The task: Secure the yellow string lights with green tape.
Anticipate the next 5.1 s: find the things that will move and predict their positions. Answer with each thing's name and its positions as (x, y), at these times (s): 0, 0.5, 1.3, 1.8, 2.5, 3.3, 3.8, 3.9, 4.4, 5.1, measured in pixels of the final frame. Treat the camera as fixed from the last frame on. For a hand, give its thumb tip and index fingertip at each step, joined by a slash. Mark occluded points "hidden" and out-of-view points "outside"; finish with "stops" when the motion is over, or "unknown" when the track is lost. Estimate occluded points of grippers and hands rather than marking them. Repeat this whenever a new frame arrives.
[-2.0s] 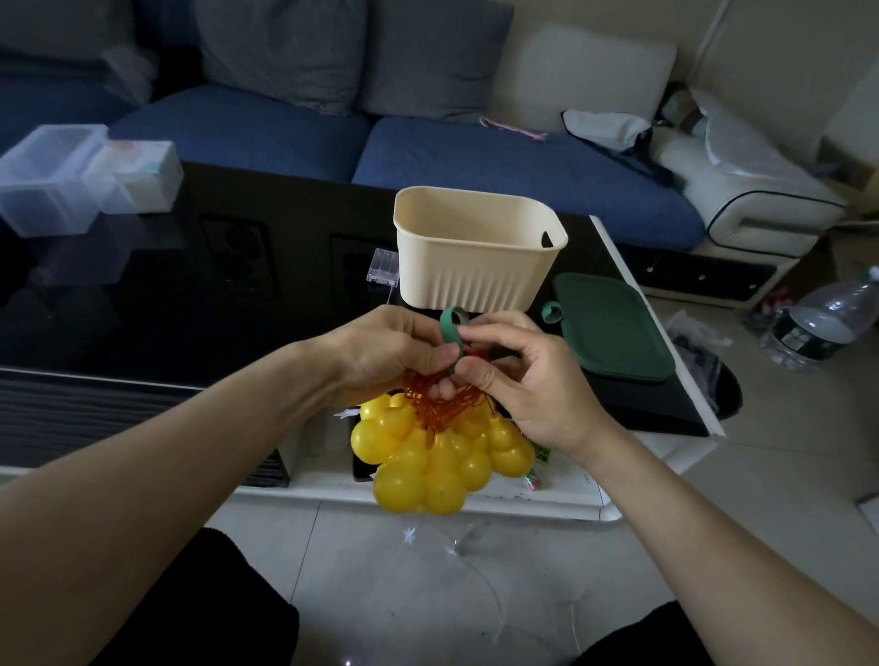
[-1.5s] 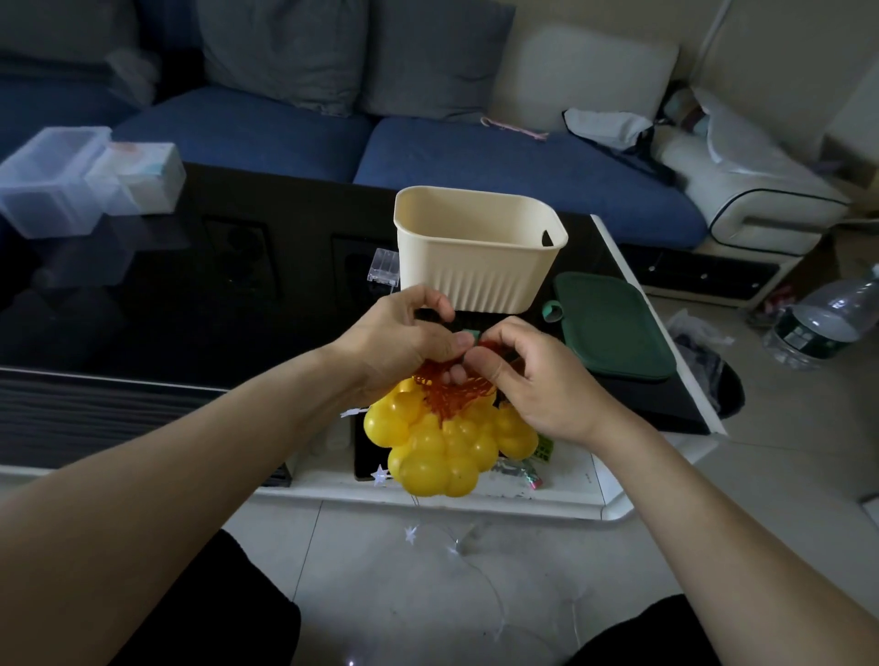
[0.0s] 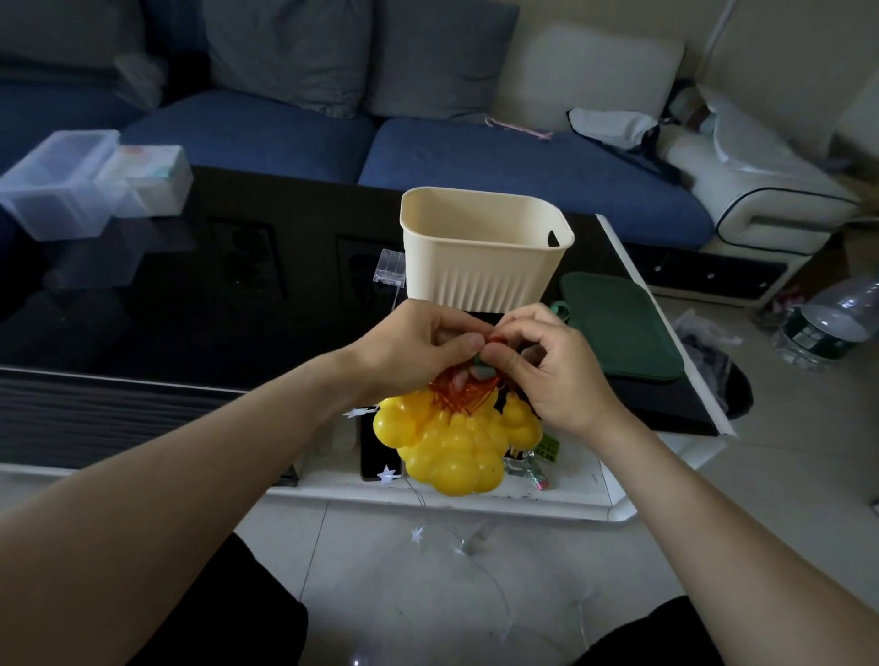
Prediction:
yellow gourd string lights with red wire: (457, 426) (453, 421) (454, 435) (451, 434) (440, 423) (459, 436) (463, 429) (468, 425) (453, 418) (468, 418)
green tape strip: (482, 369) (478, 354) (485, 352) (485, 383) (476, 362) (476, 337) (471, 318) (472, 321) (464, 326) (472, 350)
left hand: (476, 338)/(494, 335) (472, 332)/(485, 329) (480, 350)/(486, 358) (475, 342)/(490, 344) (465, 327)/(482, 328) (474, 358)/(482, 364) (470, 338)/(473, 358) (469, 341)/(483, 354) (471, 327)/(473, 347) (471, 331)/(470, 334)
right hand: (481, 347)/(482, 347) (484, 355)/(488, 329) (479, 347)/(476, 341) (482, 399)/(480, 360) (475, 386)/(464, 341) (482, 359)/(489, 341) (481, 330)/(489, 331) (484, 325)/(490, 329) (471, 354)/(487, 327) (474, 349)/(484, 333)

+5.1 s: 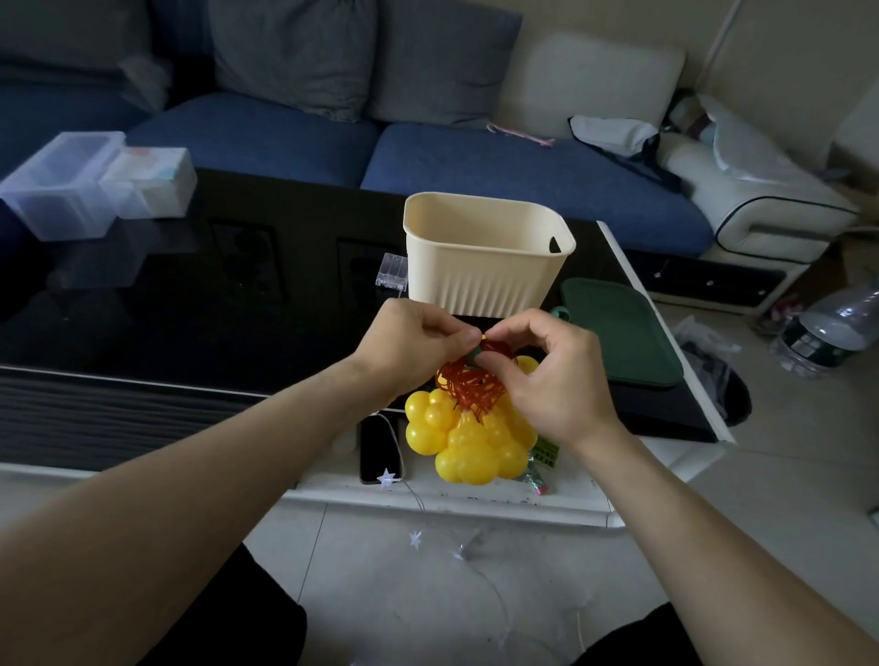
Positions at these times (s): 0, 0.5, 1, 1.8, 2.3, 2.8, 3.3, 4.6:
yellow gourd string lights with red wire: (470, 422) (473, 434) (454, 441) (464, 424) (462, 419) (471, 424) (472, 432) (521, 137)
green tape strip: (474, 354) (475, 361) (469, 365) (473, 326) (475, 331) (470, 337) (474, 352) hidden
left hand: (474, 335)/(473, 338) (479, 335)/(470, 384) (477, 347)/(462, 390) (461, 321)/(487, 343) (479, 319)/(493, 323) (470, 326)/(486, 328) (480, 324)/(474, 369) (522, 45)/(511, 71)
right hand: (477, 354)/(486, 338) (475, 358)/(484, 338) (471, 383)/(480, 355) (476, 329)/(489, 330) (481, 342)/(489, 326) (482, 342)/(486, 331) (480, 346)/(486, 332) (551, 316)/(548, 311)

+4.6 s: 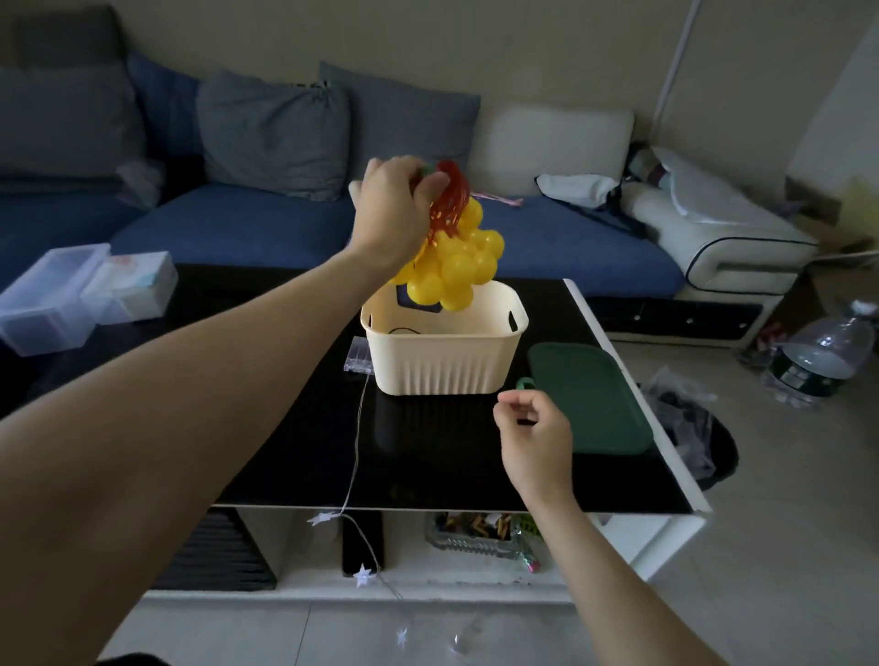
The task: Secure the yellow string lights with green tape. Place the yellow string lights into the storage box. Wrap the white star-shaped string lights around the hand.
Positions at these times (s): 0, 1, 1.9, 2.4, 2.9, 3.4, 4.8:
yellow gourd string lights with red wire: (448, 247) (462, 308) (448, 323) stops
green tape strip: hidden (471, 307) (479, 330) stops
white star string lights: (343, 519) (343, 519) (343, 519) (366, 515) (404, 471) (402, 499) (395, 518)
left hand: (437, 172)/(434, 190) (464, 310)/(459, 289) (332, 433)/(381, 414) (345, 466)/(354, 464) (387, 457)/(361, 494) (349, 456)/(326, 492) (407, 467)/(412, 509)
right hand: (503, 402)/(499, 398) (467, 430)/(462, 425) (430, 465)/(432, 452) (375, 515)/(390, 479) (425, 450)/(442, 483) (474, 518)/(459, 508) (412, 487)/(401, 467)

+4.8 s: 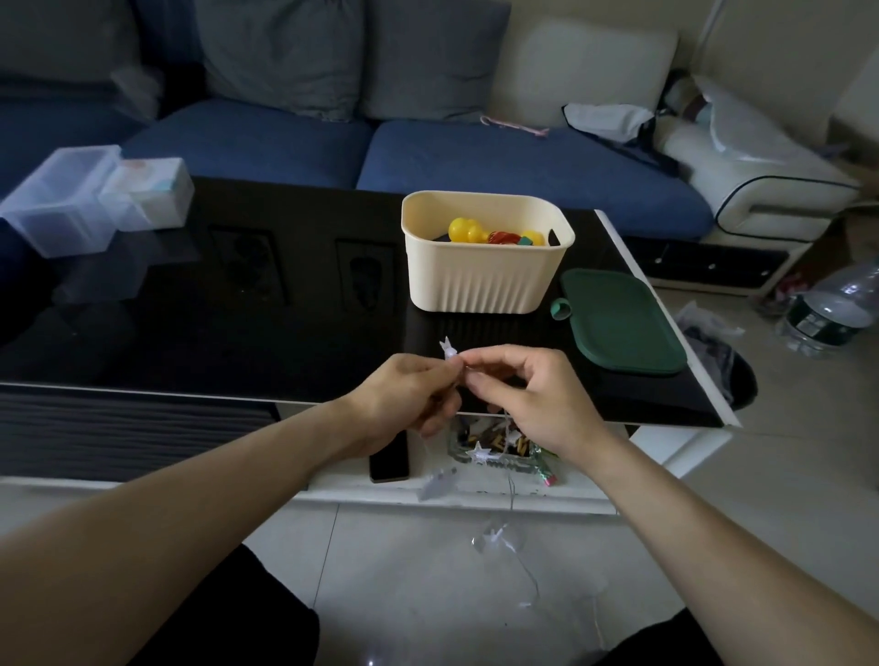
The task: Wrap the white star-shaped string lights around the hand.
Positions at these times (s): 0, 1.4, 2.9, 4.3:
white star string lights: (460, 398) (431, 391) (477, 385) (467, 384)
left hand: (463, 359)/(467, 398) (355, 305)/(376, 320) (460, 346)/(469, 369) (465, 350)/(473, 364)
right hand: (468, 377)/(457, 359) (533, 424)/(550, 443) (502, 364)/(494, 350) (467, 372)/(477, 406)

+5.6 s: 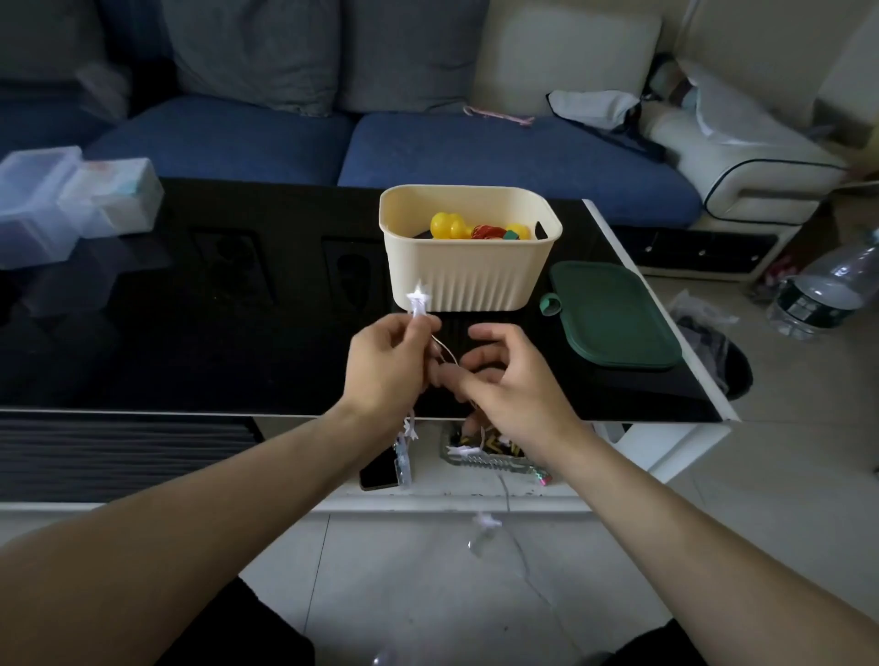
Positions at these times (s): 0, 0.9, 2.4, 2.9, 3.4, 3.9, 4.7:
white star string lights: (426, 378) (420, 395) (403, 401) (414, 409) (433, 423) (456, 421) (485, 408)
left hand: (423, 321)/(440, 330) (419, 317)/(434, 330) (388, 325)/(405, 340) (407, 337)/(423, 356) (442, 351)/(462, 375) (442, 341)/(462, 363) (474, 354)/(510, 375)
right hand: (435, 373)/(462, 327) (422, 406)/(414, 435) (543, 399)/(552, 393) (537, 442)/(559, 464) (600, 435)/(636, 441) (668, 357)/(679, 357) (505, 370)/(500, 379)

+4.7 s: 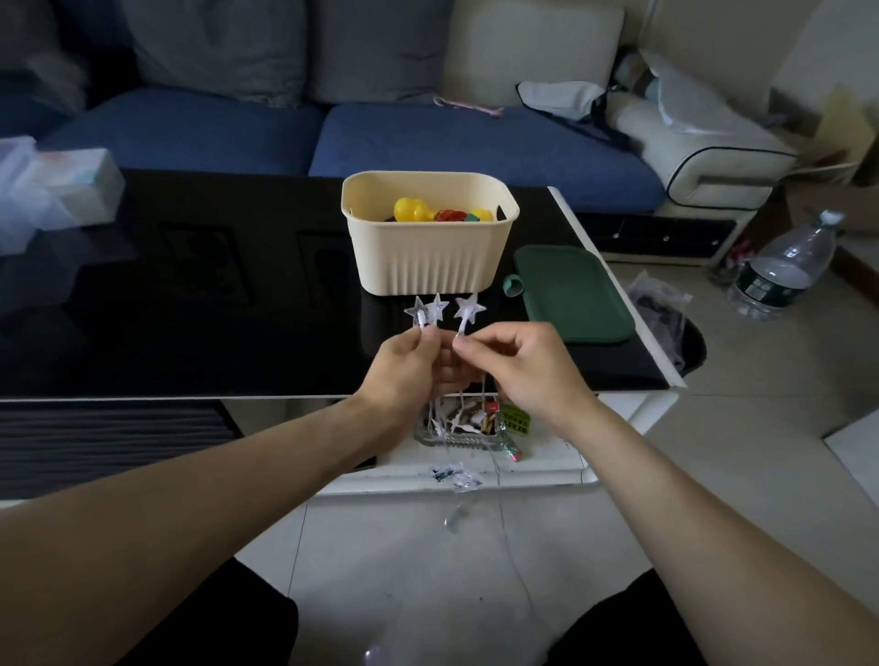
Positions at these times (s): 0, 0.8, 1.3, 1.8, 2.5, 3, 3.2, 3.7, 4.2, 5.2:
white star string lights: (442, 378) (410, 369) (401, 360) (380, 364) (390, 375) (412, 400) (416, 434) (426, 425) (452, 417) (487, 442)
left hand: (432, 327)/(467, 347) (403, 302)/(430, 325) (393, 295)/(416, 320) (362, 286)/(383, 306) (384, 303)/(399, 321) (415, 342)/(432, 364) (433, 380)/(446, 411) (442, 367)/(451, 388) (467, 345)/(474, 373) (514, 390)/(521, 415)
right hand: (459, 341)/(455, 349) (419, 347)/(449, 315) (444, 376)/(443, 374) (463, 429)/(473, 423) (480, 387)/(480, 390) (433, 432)/(448, 409) (434, 439)/(463, 414) (464, 503)/(476, 499) (507, 442)/(513, 471) (632, 459)/(636, 472)

